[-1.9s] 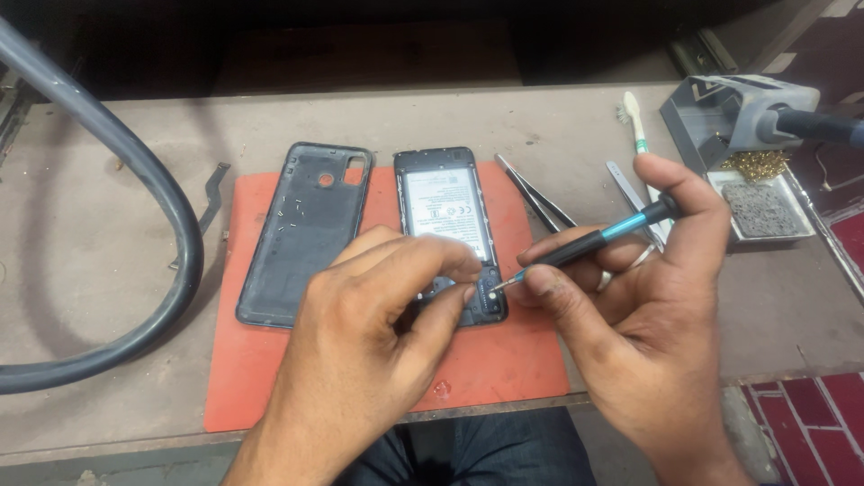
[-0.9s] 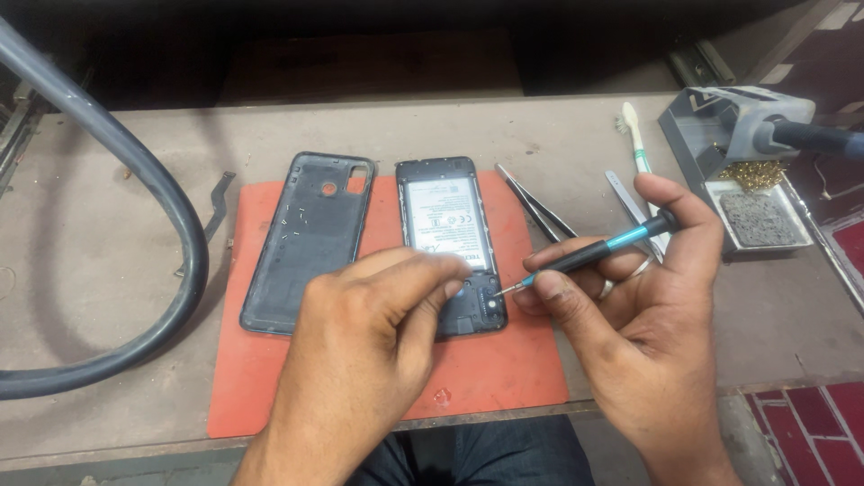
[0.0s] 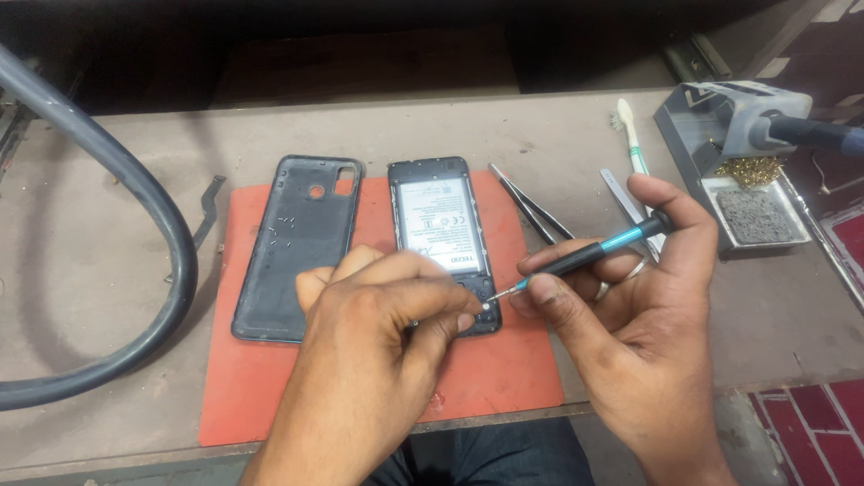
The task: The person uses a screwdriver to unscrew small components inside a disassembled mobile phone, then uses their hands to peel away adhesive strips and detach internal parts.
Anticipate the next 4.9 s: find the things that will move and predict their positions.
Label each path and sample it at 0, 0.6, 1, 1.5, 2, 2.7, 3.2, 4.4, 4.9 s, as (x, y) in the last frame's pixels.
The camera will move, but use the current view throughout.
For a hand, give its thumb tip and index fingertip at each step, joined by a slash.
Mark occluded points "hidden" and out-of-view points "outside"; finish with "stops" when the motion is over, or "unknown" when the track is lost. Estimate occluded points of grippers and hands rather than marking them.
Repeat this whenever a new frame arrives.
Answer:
black and blue precision screwdriver: (585, 257) (587, 255) (587, 256) (585, 255) (582, 254) (572, 259) (547, 262) (506, 272) (520, 268)
left hand: (456, 316)/(471, 322) (454, 314)/(474, 310) (450, 318)/(461, 311) (455, 324)/(458, 339) (457, 323)/(454, 342) (437, 328)/(460, 310) (435, 307)/(443, 294) stops
right hand: (545, 276)/(627, 183) (547, 276)/(629, 183) (549, 276)/(629, 187) (544, 277)/(628, 183) (541, 279)/(625, 184) (534, 289)/(616, 184) (515, 300)/(610, 192) (500, 308)/(515, 229) (496, 300)/(528, 222)

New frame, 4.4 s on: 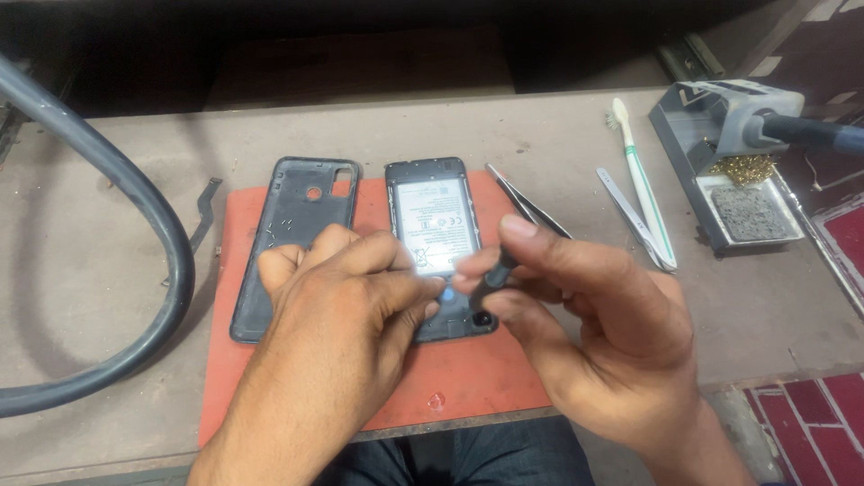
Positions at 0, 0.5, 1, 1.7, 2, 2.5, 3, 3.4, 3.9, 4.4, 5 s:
black and blue precision screwdriver: (499, 271) (514, 267) (505, 272) (508, 275) (510, 277) stops
left hand: (431, 308)/(442, 298) (433, 312)/(440, 300) (432, 321)/(441, 302) (427, 322)/(440, 304) (424, 325)/(440, 305) (429, 317)/(439, 303) (429, 316)/(439, 302) (432, 329)/(444, 302) (434, 329)/(439, 298) (430, 331)/(436, 314) (430, 335)/(433, 315)
right hand: (494, 307)/(508, 228) (490, 299)/(521, 221) (520, 291)/(534, 240) (536, 281)/(545, 243) (536, 281)/(545, 241) (522, 276)/(537, 242) (511, 281)/(533, 232) (530, 283)/(547, 249) (521, 284)/(536, 250) (514, 281)/(531, 244) (517, 285)/(542, 252)

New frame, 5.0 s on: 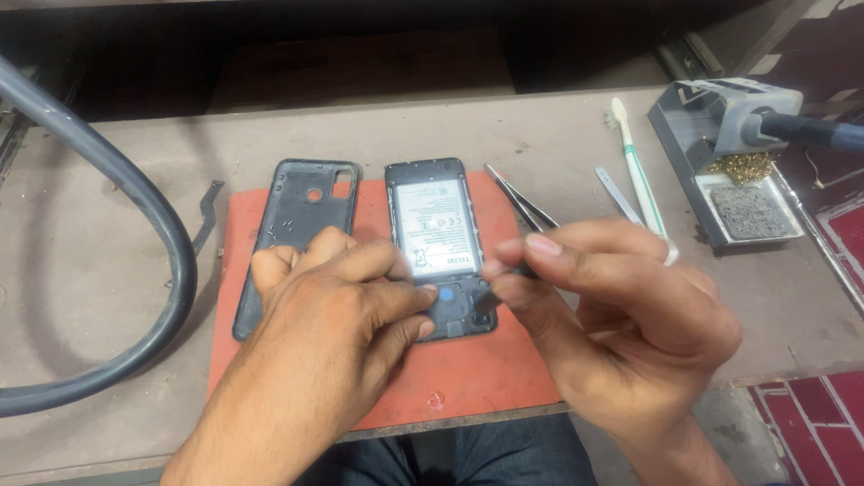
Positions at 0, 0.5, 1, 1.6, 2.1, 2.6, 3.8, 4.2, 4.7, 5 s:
black and blue precision screwdriver: (506, 281) (547, 240) (557, 239) (555, 241) (554, 243) (554, 242) (570, 232) (574, 231) (569, 229) (559, 226)
left hand: (429, 334)/(432, 314) (434, 332)/(436, 306) (423, 329)/(450, 310) (301, 239)/(322, 210) (281, 243)/(283, 244) (318, 242)/(315, 229) (456, 278)/(442, 267) (469, 281)/(452, 275) (463, 279)/(446, 274) (452, 280)/(436, 271)
right hand: (514, 283)/(538, 250) (518, 261)/(578, 185) (538, 243)/(589, 205) (539, 248)/(601, 165) (534, 251)/(596, 168) (537, 250)/(601, 162) (533, 253)/(620, 157) (537, 248)/(627, 155) (537, 247)/(640, 140) (521, 250)/(624, 136)

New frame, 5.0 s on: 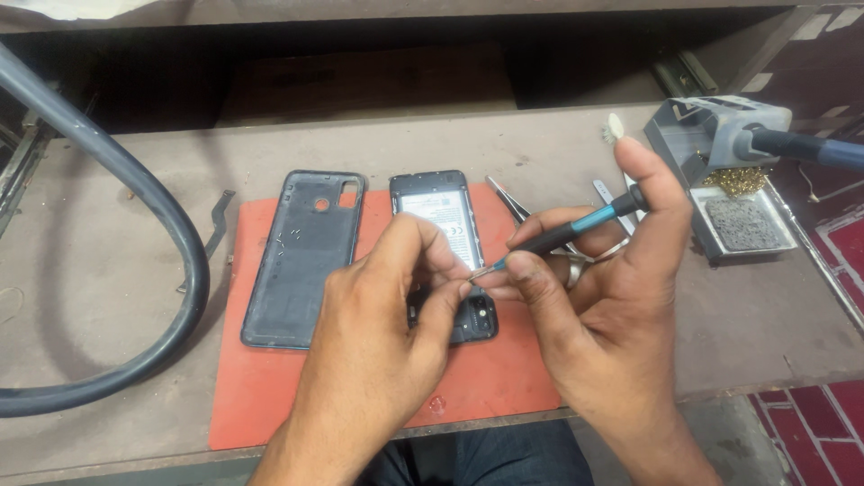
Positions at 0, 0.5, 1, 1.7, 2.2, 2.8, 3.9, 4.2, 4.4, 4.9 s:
black and blue precision screwdriver: (560, 234) (534, 240) (523, 251) (499, 240) (490, 243) (486, 248) (490, 253) stops
left hand: (456, 286)/(441, 277) (441, 284)/(439, 271) (427, 290)/(439, 279) (426, 302)/(414, 251) (430, 299)/(415, 247) (429, 303)/(416, 252) (427, 302)/(418, 256) stops
right hand: (523, 257)/(623, 148) (499, 267)/(578, 155) (494, 278)/(560, 174) (495, 255)/(522, 168) (484, 254)/(503, 193) (494, 250)/(504, 202) (504, 246)/(512, 211) (512, 251)/(523, 217) stops

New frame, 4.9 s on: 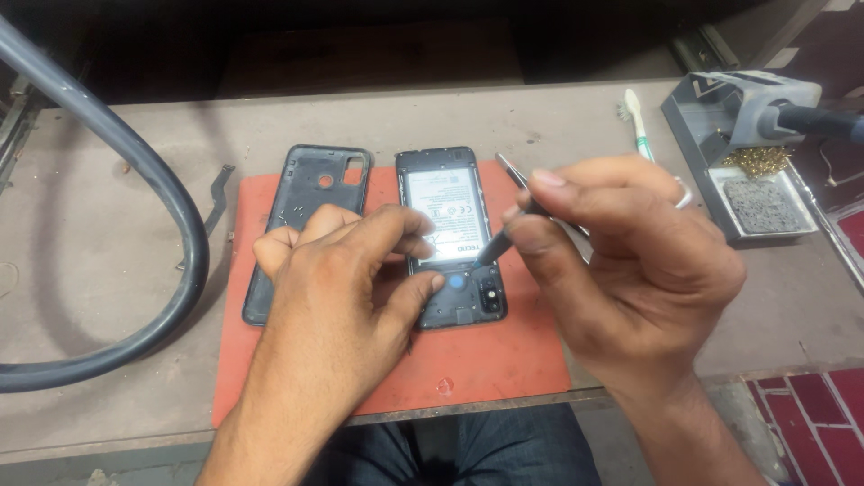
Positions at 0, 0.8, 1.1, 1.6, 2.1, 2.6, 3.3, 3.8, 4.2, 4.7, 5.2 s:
right hand: (522, 222)/(539, 187) (520, 228)/(533, 191) (520, 223)/(533, 187) (519, 224)/(536, 183) (519, 220)/(537, 188) (526, 231)/(543, 196) (524, 228)/(539, 200) (520, 238)/(538, 192) (526, 234)/(539, 195) (535, 235)/(542, 189) (538, 233)/(546, 187)

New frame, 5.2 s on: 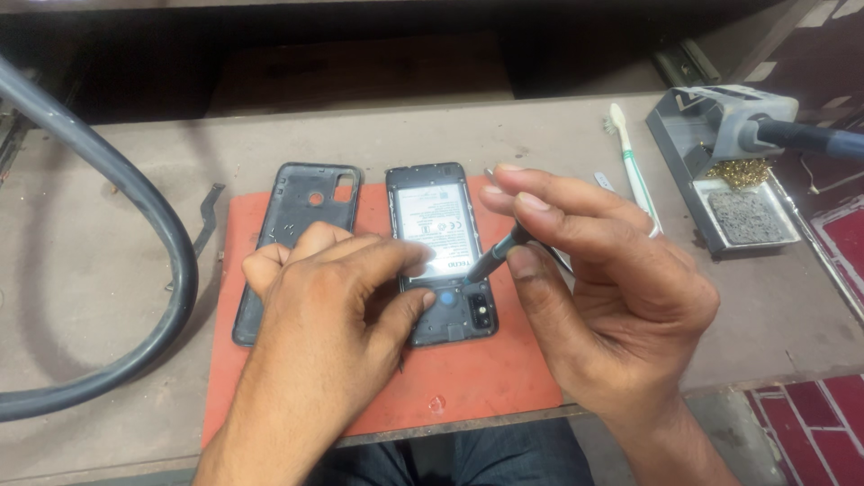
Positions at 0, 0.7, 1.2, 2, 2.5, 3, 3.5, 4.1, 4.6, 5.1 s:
black and blue precision screwdriver: (498, 251) (495, 250) (499, 250) (496, 252) (494, 251) (494, 255) (490, 253) (493, 253) (494, 250) (493, 232)
right hand: (521, 249)/(526, 206) (510, 255)/(520, 207) (493, 260)/(516, 219) (504, 259)/(517, 217) (501, 258)/(515, 225) (504, 254)/(521, 211) (505, 250)/(526, 203) (504, 260)/(518, 216) (490, 259)/(514, 203) (467, 256)/(511, 155)

